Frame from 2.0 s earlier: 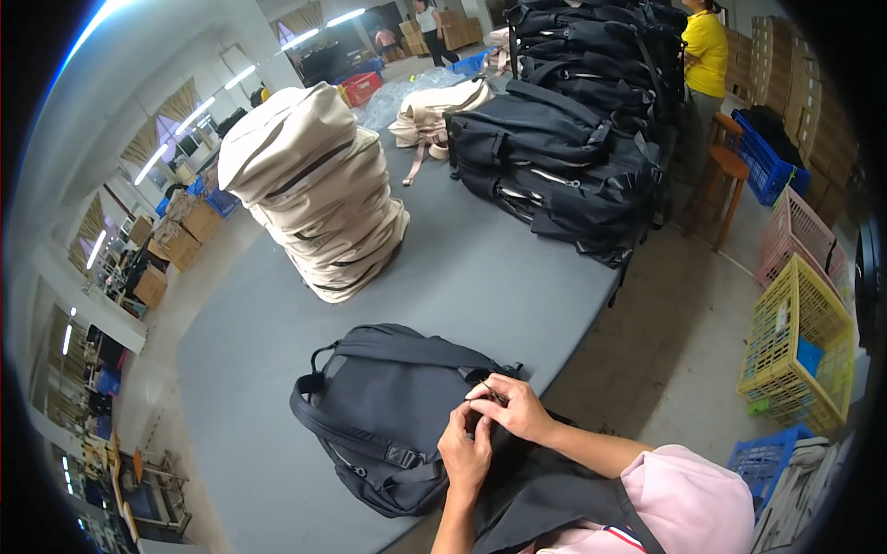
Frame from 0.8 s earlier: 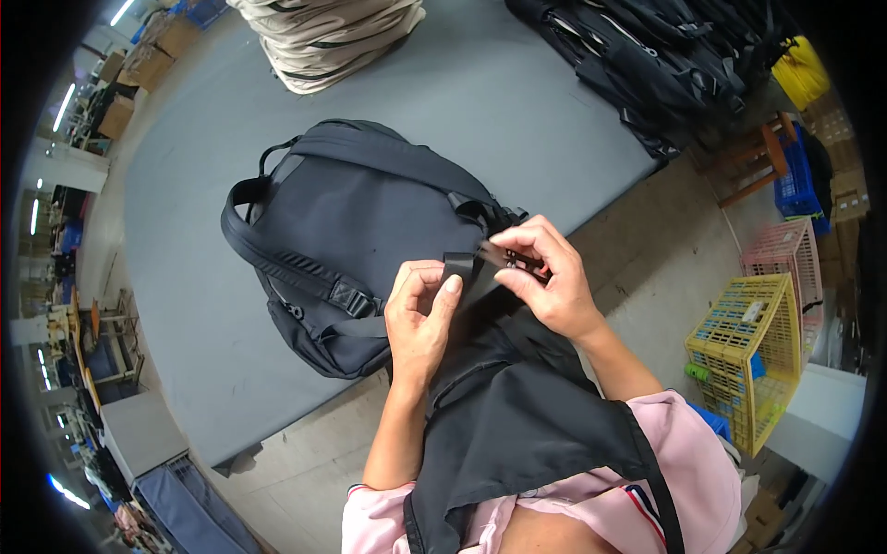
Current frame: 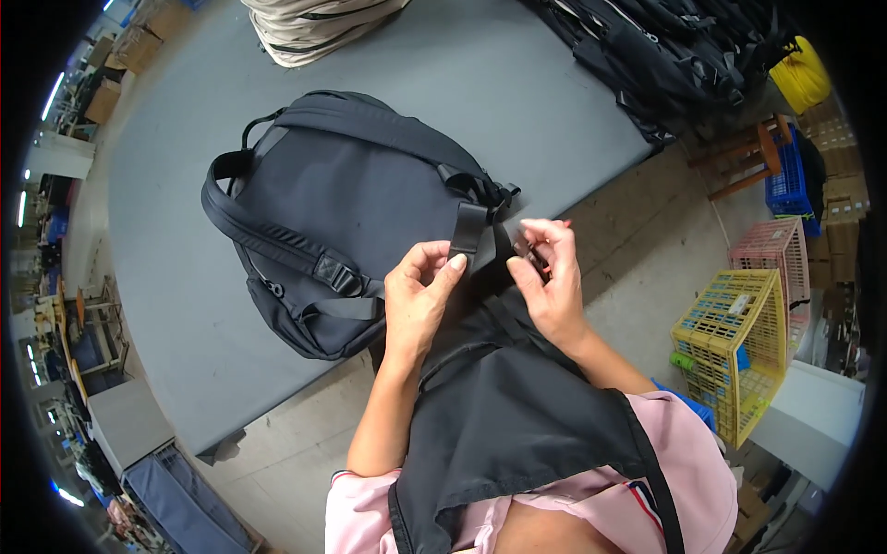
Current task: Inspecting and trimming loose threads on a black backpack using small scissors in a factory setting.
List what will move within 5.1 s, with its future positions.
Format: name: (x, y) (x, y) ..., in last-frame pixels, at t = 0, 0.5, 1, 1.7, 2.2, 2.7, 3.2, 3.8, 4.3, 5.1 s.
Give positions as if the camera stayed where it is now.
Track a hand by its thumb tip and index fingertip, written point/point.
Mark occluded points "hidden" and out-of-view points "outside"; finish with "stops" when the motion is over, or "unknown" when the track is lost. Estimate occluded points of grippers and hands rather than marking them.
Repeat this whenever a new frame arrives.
black backpack: (349, 219) (337, 222) (337, 214) (319, 210) (319, 216) (320, 228) (317, 225) (303, 244) (327, 233) (363, 263)
small thread scissors with orange cord: (531, 255) (543, 252) (363, 245) (345, 286) (356, 277) (359, 291) (359, 288) (411, 349) (388, 302) (452, 330)
left hand: (460, 258)/(456, 246) (330, 315)/(324, 302) (318, 279)/(304, 273) (375, 313)/(323, 261) (360, 313)/(298, 259) (365, 323)/(306, 265) (366, 317)/(310, 260) (326, 241)/(307, 180) (296, 323)/(295, 297) (405, 323)/(405, 317)
right hand: (507, 258)/(520, 225) (512, 249)/(514, 230) (341, 256)/(345, 244) (346, 289)/(341, 278) (360, 288)/(352, 262) (379, 293)/(358, 278) (379, 290)/(362, 274) (391, 334)/(363, 314) (396, 291)/(351, 273) (455, 341)/(442, 314)

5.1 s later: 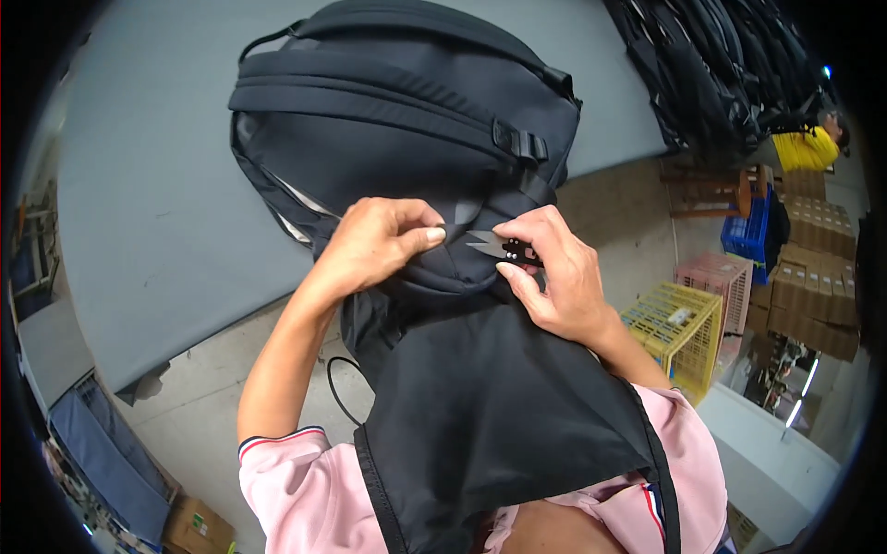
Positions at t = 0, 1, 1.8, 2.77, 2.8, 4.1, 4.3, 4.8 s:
black backpack: (409, 150) (414, 142) (504, 59) (425, 64) (425, 63) (449, 63) (456, 65) (459, 63)
small thread scissors with orange cord: (507, 251) (505, 283) (493, 186) (521, 186) (521, 185) (476, 204) (468, 207) (462, 203)
left hand: (437, 235)/(430, 231) (455, 208)/(445, 211) (472, 194)/(473, 157) (474, 189)/(488, 161) (474, 189)/(488, 161) outside (322, 128)/(282, 101) (417, 179)/(413, 161)
right hand: (504, 265)/(504, 229) (508, 279)/(503, 252) (511, 181)/(524, 170) (523, 185)/(532, 159) (521, 186)/(531, 161) (481, 197)/(488, 183) stops

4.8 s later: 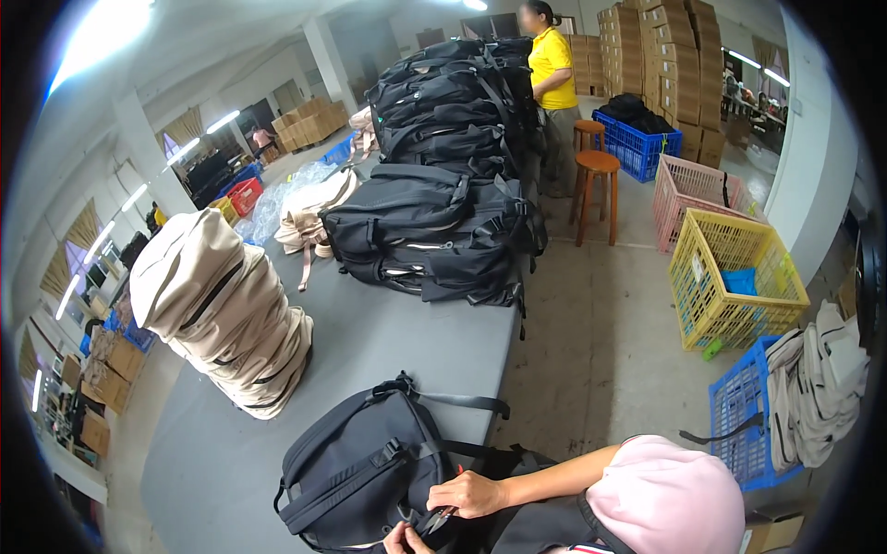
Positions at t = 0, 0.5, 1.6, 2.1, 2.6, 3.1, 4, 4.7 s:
black backpack: (367, 474) (366, 476) (366, 469) (370, 478) (373, 495) stops
small thread scissors with orange cord: (438, 519) (436, 518) (421, 518) (433, 495) (447, 479) (443, 489) stops
left hand: (410, 529)/(401, 524) (429, 531)/(418, 521) (414, 519)/(401, 498) (424, 508)/(414, 493) (436, 510)/(424, 507) stops
right hand: (446, 509)/(436, 506) (442, 509)/(434, 505) (426, 503)/(415, 500) (440, 485)/(423, 486) (453, 484)/(437, 473) (454, 486)/(438, 480) stops

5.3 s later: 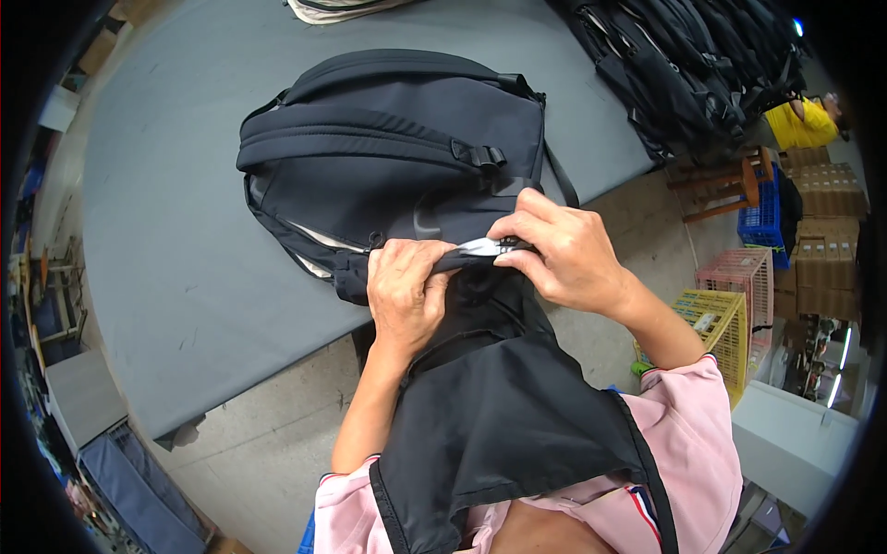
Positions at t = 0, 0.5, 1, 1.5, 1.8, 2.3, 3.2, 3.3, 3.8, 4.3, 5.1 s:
black backpack: (395, 170) (397, 172) (399, 174) (395, 183) (391, 202) (383, 210) (388, 205) (392, 203) (409, 245) stops
small thread scissors with orange cord: (496, 247) (529, 281) (523, 337) (486, 308) (463, 334) (510, 294) (529, 174) (531, 182) (567, 217) (549, 212) (560, 211)
left hand: (445, 267)/(449, 249) (446, 277)/(442, 260) (429, 293)/(437, 287) (433, 246)/(413, 216) (344, 318)/(326, 297) (293, 333)/(285, 320) (486, 149)/(473, 131) (496, 153)/(481, 139) (497, 168)/(460, 184) (506, 179)/(494, 174) (509, 187)/(492, 180)
right hand: (508, 253)/(511, 237) (525, 274)/(511, 249) (501, 307)/(497, 306) (487, 298)/(470, 275) (459, 310)/(448, 303) (483, 290)/(475, 290) (494, 173)/(503, 166) (496, 180)/(505, 173) (533, 222)/(532, 212) (557, 219)/(558, 200) (559, 229)/(554, 208)

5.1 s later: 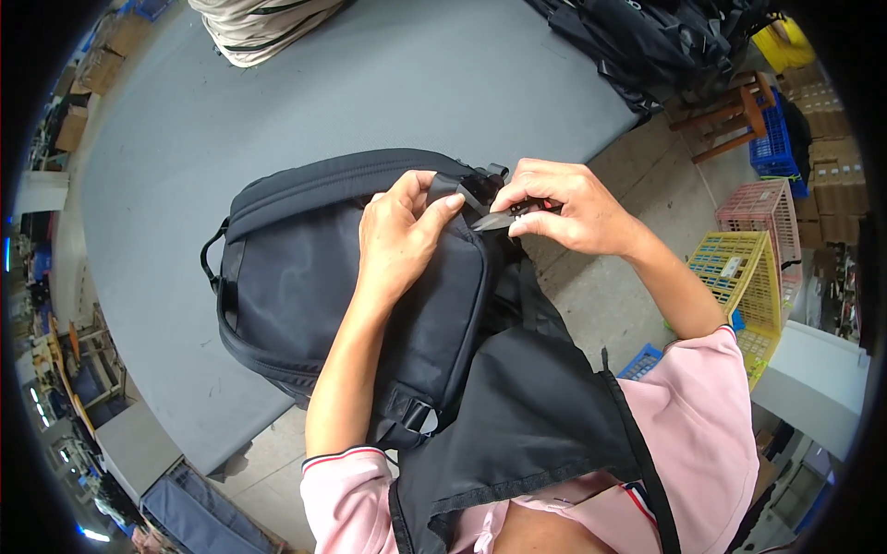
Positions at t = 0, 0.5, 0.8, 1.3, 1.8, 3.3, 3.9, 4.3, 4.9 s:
black backpack: (360, 288) (354, 292) (356, 297) (344, 294) (334, 288) (326, 303) (323, 291) (322, 278) (351, 288)
small thread scissors with orange cord: (513, 213) (497, 221) (492, 223) (479, 200) (501, 208) (533, 210) (521, 181) (505, 194) (451, 194)
left hand: (456, 196)/(439, 190) (451, 197)/(440, 187) (452, 199)/(436, 193) (442, 193)/(432, 180) (453, 175)/(431, 171) (411, 139)/(426, 147) (387, 95)/(409, 105) (375, 210)/(372, 213) (392, 246)/(378, 210)
right hand: (515, 234)/(504, 211) (508, 227)/(504, 209) (507, 232)/(493, 213) (471, 231)/(463, 210) (491, 218)/(504, 218) (503, 226)/(505, 191) (481, 193)/(489, 179) (516, 178)/(497, 172) (416, 237)/(392, 194)

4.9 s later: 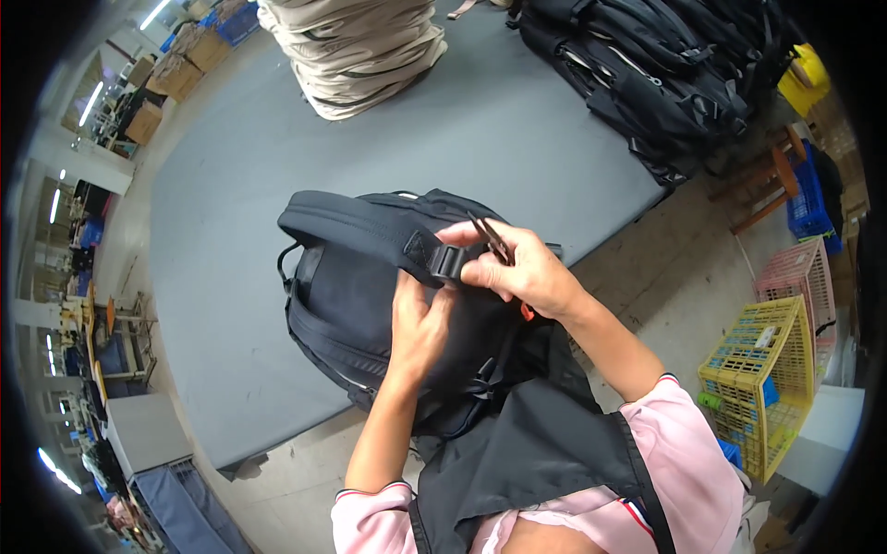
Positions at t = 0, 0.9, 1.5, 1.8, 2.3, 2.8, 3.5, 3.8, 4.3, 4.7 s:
black backpack: (409, 305) (401, 311) (401, 310) (403, 311) (402, 309) (419, 315) (412, 317) (396, 358) (426, 297) (427, 294)
small thread scissors with orange cord: (493, 242) (468, 296) (503, 294) (488, 300) (494, 297) (534, 330) (596, 335) (598, 299) (599, 251) (538, 262)
left hand: (445, 280)/(438, 251) (403, 294)/(431, 303) (427, 292)/(448, 304) (434, 292)/(454, 303) (437, 295)/(455, 307) (379, 292)/(415, 297) (300, 255)/(321, 240) (532, 305)/(522, 244) (489, 261)/(491, 254) (489, 266)/(492, 248)
right hand: (465, 270)/(450, 238) (476, 291)/(463, 285) (509, 300)/(504, 281) (497, 306)/(491, 287) (495, 303)/(495, 288) (519, 340)/(518, 315) (581, 352)/(581, 340) (582, 323)/(581, 282) (561, 247)/(583, 221) (533, 270)/(542, 249)

